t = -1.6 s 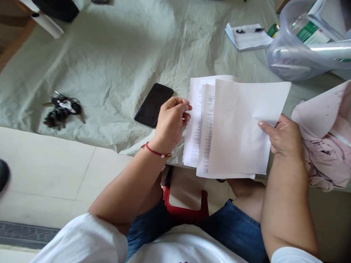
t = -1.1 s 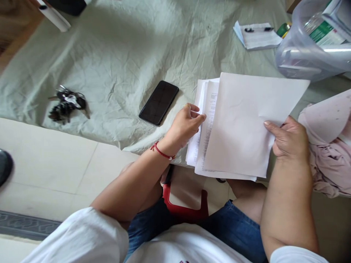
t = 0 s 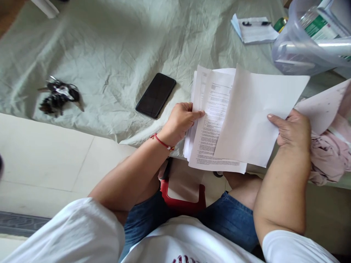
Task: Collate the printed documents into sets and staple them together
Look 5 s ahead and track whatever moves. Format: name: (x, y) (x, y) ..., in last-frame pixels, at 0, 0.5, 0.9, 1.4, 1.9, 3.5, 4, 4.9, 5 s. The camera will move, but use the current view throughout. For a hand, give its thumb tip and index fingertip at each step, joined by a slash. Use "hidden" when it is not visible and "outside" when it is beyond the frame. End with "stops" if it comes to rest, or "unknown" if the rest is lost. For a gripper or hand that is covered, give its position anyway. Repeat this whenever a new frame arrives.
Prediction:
sheaf of papers with blank top sheet: (258, 118) (242, 125) (244, 120) (244, 119) (242, 120) (267, 103) (267, 104) (247, 111) (246, 111)
stack of printed documents: (211, 121) (206, 120) (203, 119) (203, 121) (203, 122) (209, 116) (209, 116) (202, 119) (201, 121)
left hand: (204, 114)/(198, 116) (204, 112)/(199, 118) (197, 117)/(201, 112) (205, 116)/(205, 121) (206, 113)/(198, 116) (202, 112)/(199, 116) (202, 111)/(198, 115) (203, 105)/(198, 115) (207, 107)/(199, 116)
right hand: (264, 117)/(272, 108) (251, 121)/(256, 113) (254, 117)/(261, 108) (254, 115)/(261, 107) (254, 117)/(260, 110) (280, 113)/(288, 105) (280, 112)/(289, 105) (259, 110)/(266, 104) (258, 110)/(266, 104)

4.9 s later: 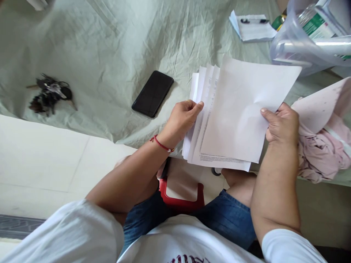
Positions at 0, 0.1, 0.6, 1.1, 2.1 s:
sheaf of papers with blank top sheet: (246, 110) (245, 110) (247, 119) (231, 122) (233, 118)
stack of printed documents: (201, 118) (200, 121) (206, 118) (197, 125) (198, 130)
left hand: (202, 104)/(196, 114) (206, 105)/(197, 115) (200, 112)/(196, 114) (201, 113)/(198, 115) (197, 114)/(197, 116)
right hand: (258, 108)/(265, 102) (257, 109)/(264, 103) (259, 112)/(264, 109) (245, 115)/(249, 111) (244, 112)/(251, 110)

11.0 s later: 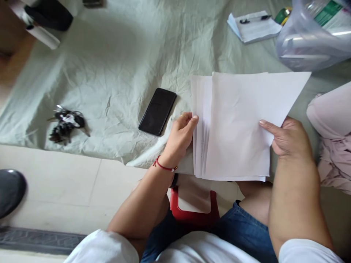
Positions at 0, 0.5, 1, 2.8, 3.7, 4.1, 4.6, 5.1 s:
sheaf of papers with blank top sheet: (244, 124) (246, 124) (251, 122) (254, 117) (251, 115) (248, 116) (248, 110) (258, 99)
stack of printed documents: (202, 126) (204, 125) (203, 121) (206, 119) (204, 118) (203, 118) (201, 114) (202, 115)
left hand: (201, 114)/(196, 121) (203, 120)/(195, 130) (201, 116)/(192, 126) (212, 117)/(204, 122) (207, 118)/(201, 119) (203, 123)/(199, 122) (202, 121)/(193, 122) (208, 116)/(199, 117)
right hand: (256, 123)/(261, 114) (257, 121)/(260, 114) (263, 117)/(265, 112) (267, 111)/(272, 102) (266, 113)/(267, 103) (262, 114)/(263, 105) (262, 112)/(265, 102) (272, 105)/(278, 100)

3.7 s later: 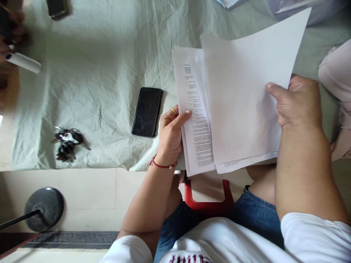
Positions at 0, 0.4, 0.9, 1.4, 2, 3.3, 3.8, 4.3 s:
sheaf of papers with blank top sheet: (248, 95) (244, 97) (244, 90) (253, 74) (245, 78) (248, 95) (251, 93) hidden
stack of printed documents: (196, 110) (194, 111) (191, 108) (193, 108) (189, 101) (195, 108) (196, 106) (196, 111)
left hand: (194, 109)/(189, 111) (192, 116)/(187, 115) (190, 113)/(181, 117) (195, 106)/(187, 110) (193, 110)/(195, 113) (198, 113)/(184, 118) (196, 117)/(181, 111) (195, 120)/(194, 116)
right hand: (264, 89)/(265, 76) (260, 91)/(259, 79) (259, 89)/(262, 75) (271, 78)/(277, 69) (263, 80)/(267, 75) (265, 85)/(270, 82) (270, 83)/(274, 84) unknown

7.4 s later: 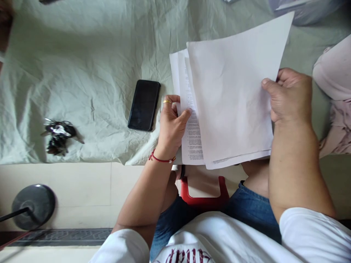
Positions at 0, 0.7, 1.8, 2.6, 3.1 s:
sheaf of papers with blank top sheet: (235, 96) (240, 89) (228, 90) (232, 87) (245, 83)
stack of printed documents: (189, 108) (189, 110) (182, 96) (183, 89) (189, 96)
left hand: (195, 108)/(181, 100) (199, 115)/(197, 111) (198, 104)/(188, 113) (192, 96)/(181, 114) (186, 95)/(179, 113)
right hand: (257, 79)/(262, 85) (262, 74)/(267, 78) (248, 80)/(256, 76) (262, 79)/(266, 60) (276, 71)/(280, 78)

